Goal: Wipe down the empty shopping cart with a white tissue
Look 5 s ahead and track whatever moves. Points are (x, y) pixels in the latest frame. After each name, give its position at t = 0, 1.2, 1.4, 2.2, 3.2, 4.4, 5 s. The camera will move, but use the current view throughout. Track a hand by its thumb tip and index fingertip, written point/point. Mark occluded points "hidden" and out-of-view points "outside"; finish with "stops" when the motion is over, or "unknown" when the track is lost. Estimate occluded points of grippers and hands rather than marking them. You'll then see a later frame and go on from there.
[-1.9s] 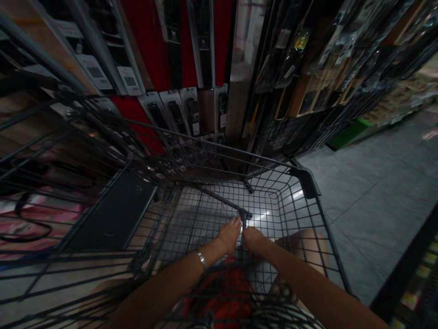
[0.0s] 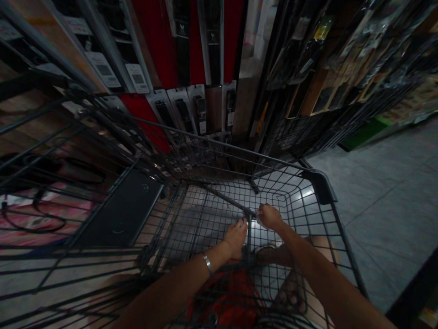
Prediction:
white tissue: (258, 212) (247, 216) (248, 195) (240, 217) (253, 201) (246, 221) (261, 205)
right hand: (262, 213)/(260, 211) (250, 216)/(250, 217) (250, 198)/(247, 198) (242, 221)/(239, 223) (254, 209)/(250, 203) (251, 225)/(248, 223) (265, 208)/(261, 207)

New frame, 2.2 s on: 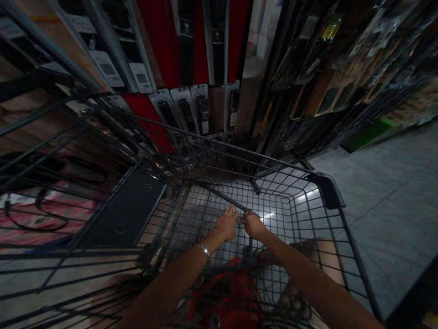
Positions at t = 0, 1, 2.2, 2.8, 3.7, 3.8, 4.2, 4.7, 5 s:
white tissue: (242, 218) (255, 202) (248, 222) (264, 206) (253, 229) (253, 233) (255, 229) (264, 213) (261, 218)
left hand: (230, 233)/(238, 212) (231, 233)/(238, 212) (230, 235)/(239, 212) (230, 235)/(239, 212) (233, 236)/(242, 217) (233, 239)/(242, 220) (233, 248)/(243, 221) stops
right hand: (244, 223)/(241, 224) (257, 210)/(253, 204) (253, 227)/(251, 224) (268, 209)/(263, 208) (256, 242)/(253, 240) (257, 239)/(254, 238) (257, 233)/(257, 232) (266, 216)/(265, 214) (266, 225)/(261, 224)

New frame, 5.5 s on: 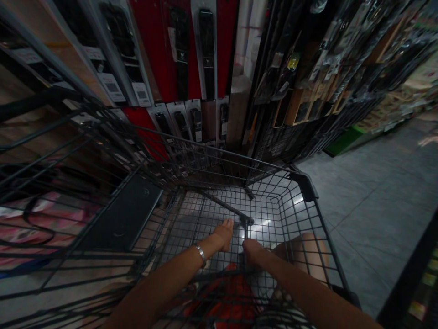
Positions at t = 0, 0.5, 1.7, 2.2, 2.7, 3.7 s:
white tissue: (246, 229) (239, 241) (244, 227) hidden hidden hidden
left hand: (224, 250)/(236, 223) (224, 251)/(233, 223) (224, 254)/(234, 224) (220, 251)/(235, 227) (228, 267)/(239, 240) (225, 268)/(239, 239)

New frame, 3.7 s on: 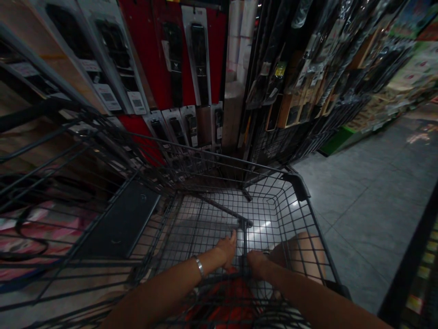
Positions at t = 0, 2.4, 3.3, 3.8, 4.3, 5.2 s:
white tissue: hidden (252, 218) (245, 243) (243, 235) (241, 227) hidden

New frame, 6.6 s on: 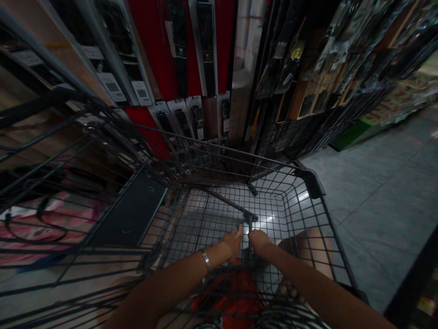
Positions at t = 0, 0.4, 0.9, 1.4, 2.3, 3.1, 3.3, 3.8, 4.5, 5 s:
white tissue: (256, 212) (256, 210) (256, 207) (251, 211) (252, 201) (245, 212) (245, 222) (242, 227) (234, 212) (226, 245)
left hand: (230, 267)/(242, 237) (231, 265)/(242, 236) (234, 266)/(243, 237) (233, 267)/(243, 236) (233, 265)/(242, 237) (233, 266)/(241, 237) (232, 262)/(241, 238) (223, 229)/(228, 219) (221, 230)/(225, 220) (217, 235)/(227, 219)

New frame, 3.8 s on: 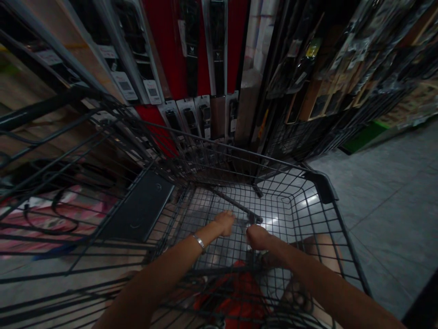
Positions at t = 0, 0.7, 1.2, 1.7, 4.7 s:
white tissue: (248, 228) (239, 213) (230, 246) (230, 257) hidden
left hand: (228, 230)/(233, 220) (226, 230)/(230, 220) (222, 235)/(232, 219) (224, 240)/(235, 219) (199, 257)/(215, 232)
right hand: (251, 243)/(249, 240) (243, 213)/(241, 215) (238, 261)/(232, 257) (237, 270)/(232, 266) (240, 262)/(237, 256)

